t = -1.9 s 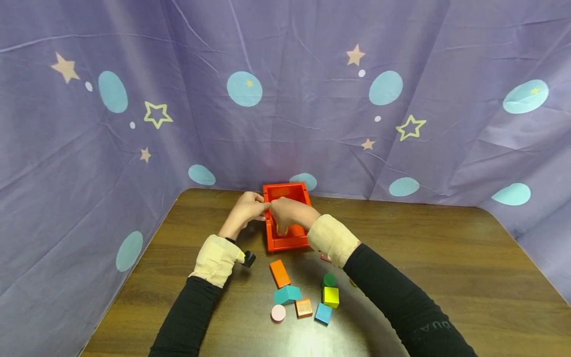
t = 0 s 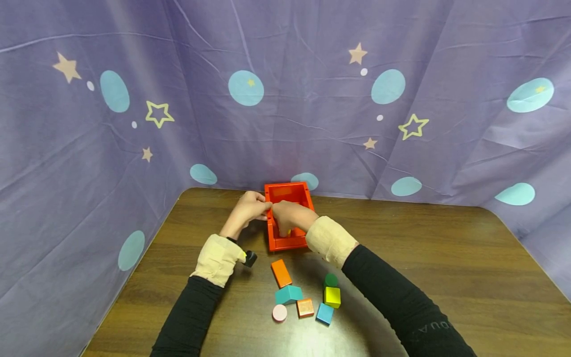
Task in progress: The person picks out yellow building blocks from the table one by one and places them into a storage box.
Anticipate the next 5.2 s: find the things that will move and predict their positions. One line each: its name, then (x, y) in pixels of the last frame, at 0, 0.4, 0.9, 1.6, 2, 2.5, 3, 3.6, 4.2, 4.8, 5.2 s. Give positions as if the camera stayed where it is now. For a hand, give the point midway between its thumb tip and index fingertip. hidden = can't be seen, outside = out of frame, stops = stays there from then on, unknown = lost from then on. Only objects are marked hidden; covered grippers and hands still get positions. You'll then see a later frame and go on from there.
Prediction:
right hand: (276, 231) (276, 230) (275, 230) (279, 229) (284, 222) (300, 225) (323, 236) (345, 252) (348, 272) (351, 280) (351, 282)

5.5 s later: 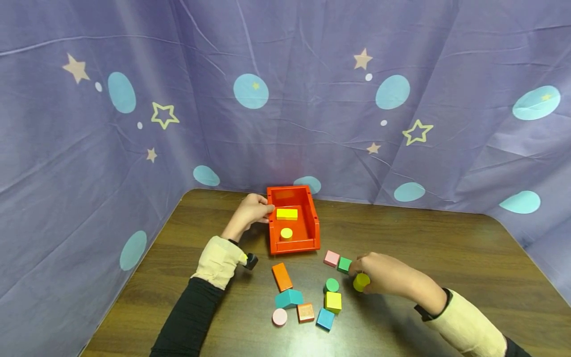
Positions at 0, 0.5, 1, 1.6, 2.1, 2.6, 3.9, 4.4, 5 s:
tall yellow cylinder block: (361, 282) (361, 282) (362, 282) (361, 283) (361, 282) (362, 280) (348, 243) (338, 237) (337, 231)
right hand: (352, 288) (353, 289) (354, 288) (353, 288) (353, 288) (353, 285) (341, 249) (331, 243) (329, 236)

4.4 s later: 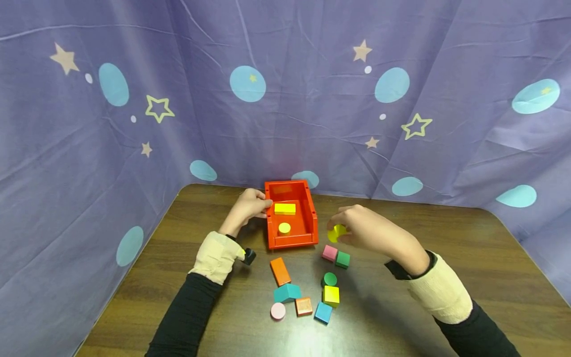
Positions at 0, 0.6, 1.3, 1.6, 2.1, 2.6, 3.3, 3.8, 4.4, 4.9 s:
tall yellow cylinder block: (336, 232) (335, 226) (332, 220) (330, 218) (327, 215) (321, 210) (306, 203) (294, 201) (291, 202) (295, 206)
right hand: (329, 238) (327, 231) (325, 225) (323, 223) (319, 219) (313, 214) (297, 209) (285, 204) (283, 203) (288, 205)

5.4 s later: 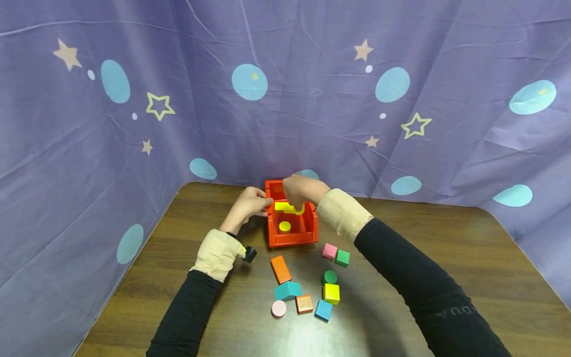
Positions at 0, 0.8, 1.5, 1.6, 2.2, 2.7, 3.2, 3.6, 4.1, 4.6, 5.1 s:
right hand: (291, 207) (288, 211) (287, 213) (287, 215) (288, 218) (288, 218) (287, 218) (287, 218) (288, 209) (297, 203) (306, 221)

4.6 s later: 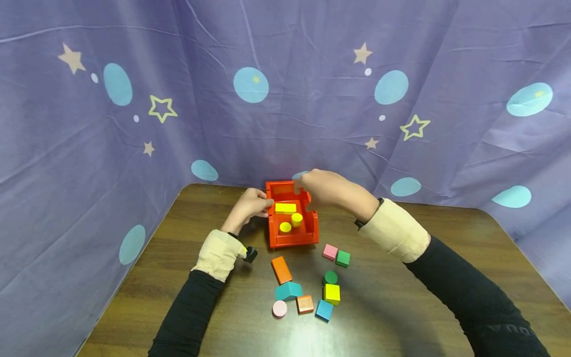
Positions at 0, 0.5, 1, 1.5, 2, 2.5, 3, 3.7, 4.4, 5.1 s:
right hand: (298, 204) (306, 222) (315, 248) (323, 279) (325, 292) (324, 291) (326, 292) (327, 296) (325, 296) (324, 301)

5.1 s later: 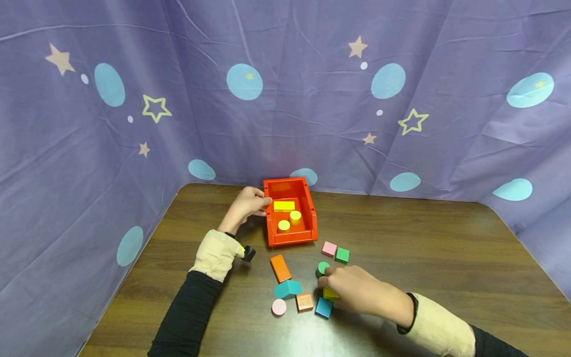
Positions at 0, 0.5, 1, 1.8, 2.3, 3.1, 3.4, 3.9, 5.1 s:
yellow cube block: (331, 293) (330, 294) (329, 294) (331, 292) (335, 266) (320, 218) (306, 198) (287, 189) (282, 202)
right hand: (323, 299) (322, 299) (323, 298) (326, 292) (326, 272) (310, 224) (296, 206) (280, 192) (275, 201)

